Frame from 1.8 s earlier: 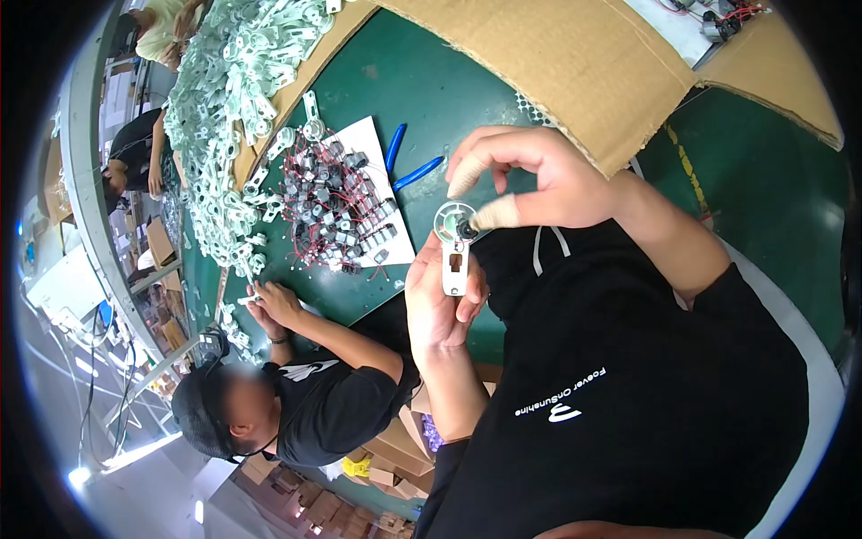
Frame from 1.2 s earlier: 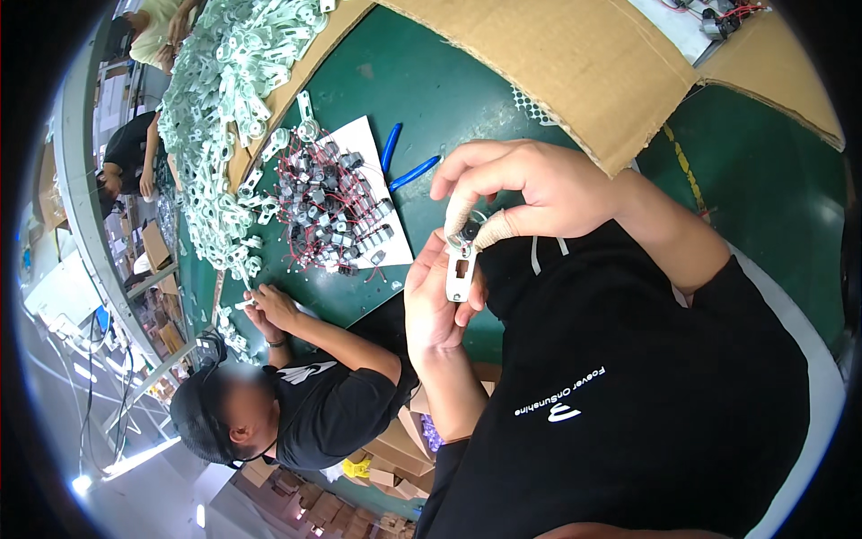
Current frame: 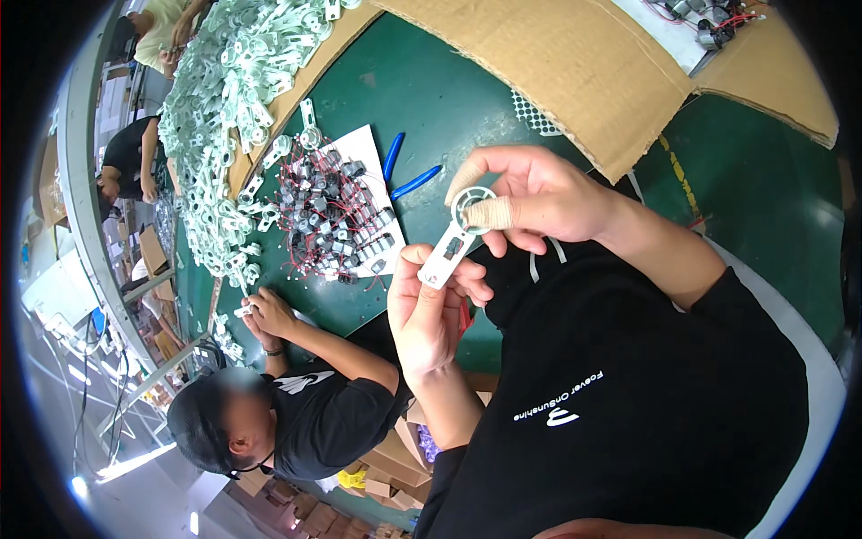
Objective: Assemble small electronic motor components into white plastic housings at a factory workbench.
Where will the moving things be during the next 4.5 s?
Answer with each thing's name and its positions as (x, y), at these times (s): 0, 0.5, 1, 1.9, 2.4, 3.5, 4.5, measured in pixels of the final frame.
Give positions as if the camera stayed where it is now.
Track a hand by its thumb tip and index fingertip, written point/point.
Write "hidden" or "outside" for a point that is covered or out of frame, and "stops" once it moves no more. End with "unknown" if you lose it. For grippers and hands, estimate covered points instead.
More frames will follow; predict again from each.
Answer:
white plastic housing: (455, 240) (488, 230) (492, 258) (516, 268) (532, 250) hidden hidden
small dark motor with wires: (471, 213) hidden hidden (521, 259) (539, 240) hidden hidden
left hand: (428, 269)/(435, 258) (475, 280)/(410, 224) (497, 279)/(475, 261) (507, 284)/(495, 268) (526, 270)/(517, 247) (454, 227)/(422, 216) (464, 287)/(443, 285)
right hand: (472, 211)/(459, 209) (500, 205)/(491, 200) (497, 248)/(486, 237) (523, 259)/(513, 251) (552, 248)/(536, 232) (568, 207)/(556, 188) (328, 138)/(338, 137)

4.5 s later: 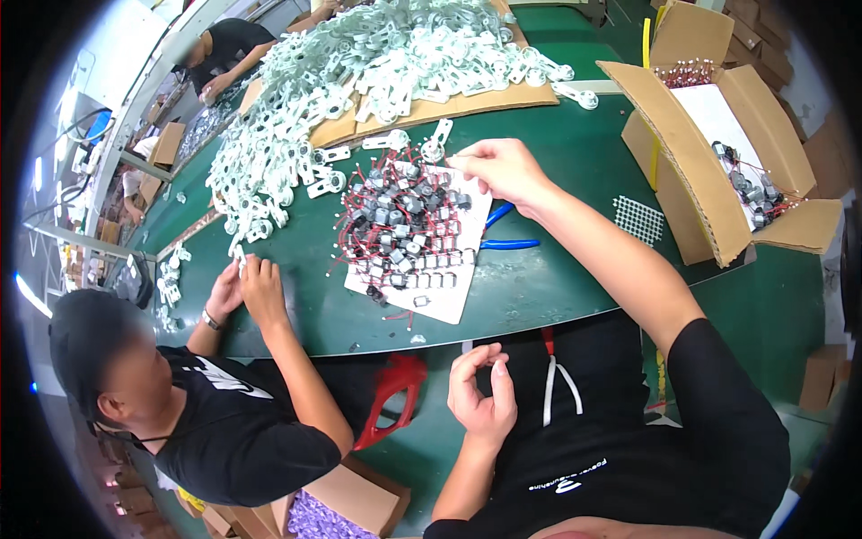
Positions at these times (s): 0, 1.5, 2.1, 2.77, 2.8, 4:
white plastic housing: (385, 140) (491, 138) (526, 240) (539, 281) (538, 283) (534, 287)
left hand: (499, 361)/(484, 348) (501, 148)/(482, 136) (539, 242)/(515, 223) (556, 311)/(557, 290) (562, 312)/(563, 294) (527, 304)/(513, 278)
right hand: (454, 161)/(457, 168) (583, 256)/(587, 236) (586, 269)/(594, 264) (575, 307)/(586, 302) (574, 310)/(585, 305) (574, 272)/(576, 268)

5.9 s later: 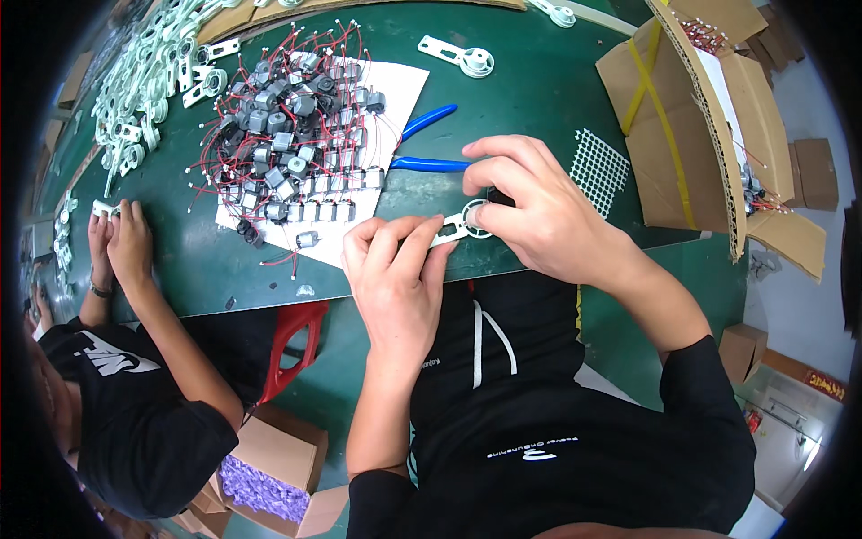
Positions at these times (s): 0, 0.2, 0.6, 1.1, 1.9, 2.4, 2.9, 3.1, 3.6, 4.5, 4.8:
white plastic housing: (459, 225) (460, 226) (459, 227) (465, 227) (475, 225) (484, 225) (481, 231) (484, 230) (496, 243) (515, 309) (510, 307)
small dark motor with wires: (500, 197) (497, 194) (489, 187) (479, 178) (493, 203) (501, 219) (504, 222) (500, 220) (517, 233) (531, 299) (528, 297)
left hand: (447, 247)/(439, 219) (448, 248)/(438, 219) (448, 250)/(441, 220) (448, 251)/(441, 221) (464, 254)/(458, 221) (474, 247)/(470, 219) (469, 253)/(465, 225) (470, 252)/(468, 224) (481, 266)/(481, 238) (498, 328)/(509, 306) (494, 326)/(504, 299)
right hand: (490, 220)/(491, 216) (492, 218)/(491, 215) (488, 224)/(484, 219) (524, 183)/(508, 161) (523, 203)/(525, 187) (510, 237)/(502, 213) (518, 242)/(511, 209) (525, 223)/(521, 188) (523, 247)/(517, 227) (517, 305)/(505, 283) (520, 297)/(502, 274)

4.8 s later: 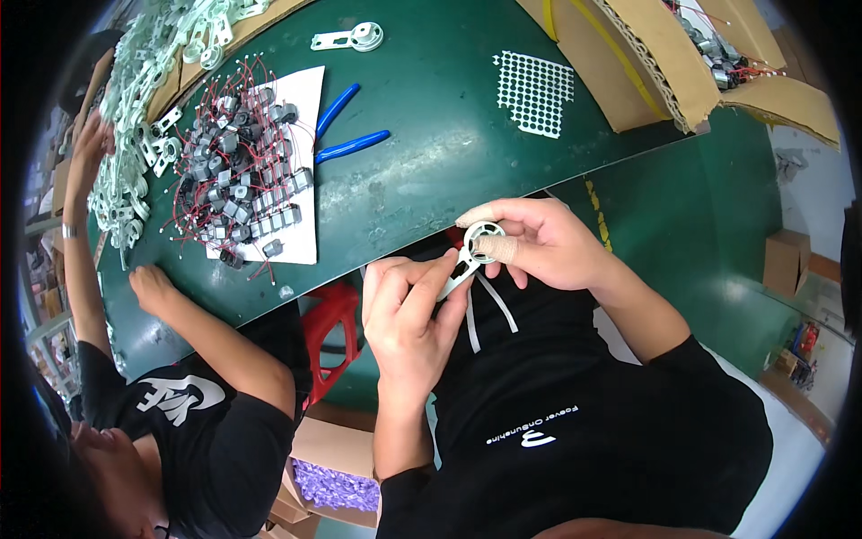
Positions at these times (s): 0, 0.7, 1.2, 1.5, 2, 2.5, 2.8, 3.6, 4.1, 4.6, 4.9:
white plastic housing: (471, 259) (456, 253) (185, 144) hidden hidden hidden hidden hidden hidden hidden hidden
white plastic housing: (349, 39) (349, 39) (349, 39) (349, 39) (382, 23) (383, 203) (383, 206) (422, 174) (411, 175) (391, 177) (391, 177)
small dark motor with wires: hidden hidden hidden hidden hidden hidden (258, 97) (390, 51) (397, 63) (411, 166) hidden
small gray motor with red wires: hidden hidden hidden hidden hidden hidden hidden (379, 73) (376, 97) stops
left hand: (463, 282)/(455, 252) (447, 280)/(439, 245) (184, 181)/(163, 180) (267, 82)/(263, 23) (358, 48)/(367, 3) (379, 230)/(369, 187) (387, 236)/(370, 188) (424, 200)/(417, 161) (423, 196)/(412, 170) (366, 199)/(358, 170) (404, 214)/(408, 183)
right hand: (479, 246)/(458, 226) (481, 242)/(469, 207) (492, 236)/(483, 197) (505, 220)/(493, 181) (545, 194)/(535, 162) (377, 128)/(368, 109) (253, 104)/(254, 87) (408, 23)/(400, 18) (420, 36)/(414, 35) (406, 133)/(405, 132) (429, 216)/(426, 216)

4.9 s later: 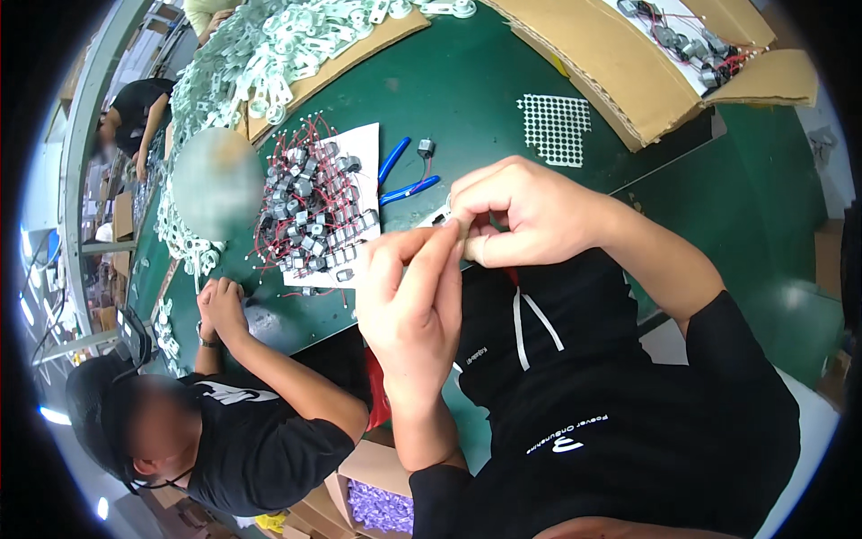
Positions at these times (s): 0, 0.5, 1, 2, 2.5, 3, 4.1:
white plastic housing: (436, 217) (436, 217) (436, 217) (473, 231) (478, 232) stops
left hand: (451, 244)/(451, 220) (459, 269)/(452, 272) (459, 253)/(455, 253) (472, 249)/(468, 229) stops
right hand: (472, 246)/(470, 246) (477, 284)/(475, 271) (493, 247)/(501, 244) (502, 217)/(509, 207) (518, 210)/(515, 206) (510, 214)/(502, 211) (523, 200)/(508, 184)

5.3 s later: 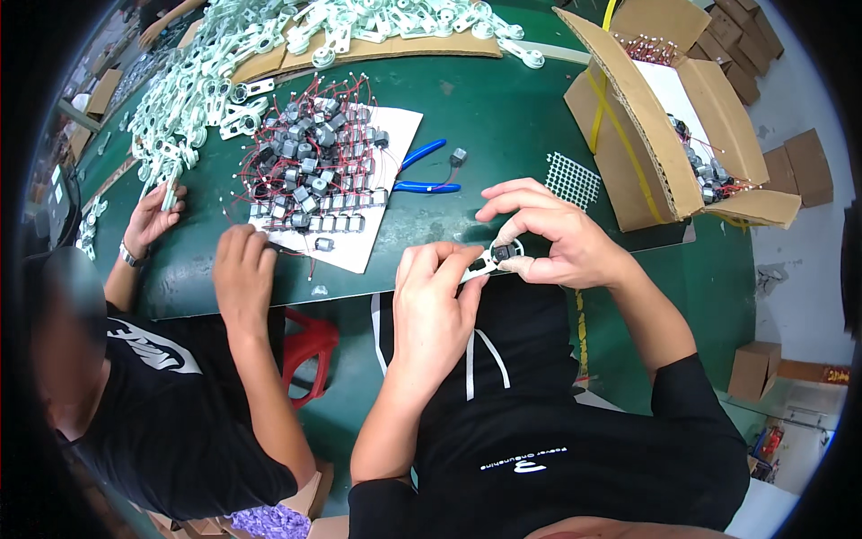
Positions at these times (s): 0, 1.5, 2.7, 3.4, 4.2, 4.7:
white plastic housing: (490, 260) (488, 270) (493, 277) (497, 278) (401, 212) hidden
small dark motor with wires: (504, 252) (501, 258) (507, 265) (508, 267) (418, 197) hidden
left hand: (482, 278)/(478, 248) (475, 285)/(477, 259) (484, 295)/(483, 265) (488, 294)/(490, 268) (380, 232)/(376, 198) (374, 219)/(370, 198)
right hand: (510, 268)/(509, 245) (500, 265)/(487, 240) (509, 282)/(507, 247) (511, 268)/(496, 257) (522, 257)/(508, 250) (516, 267)/(507, 253)

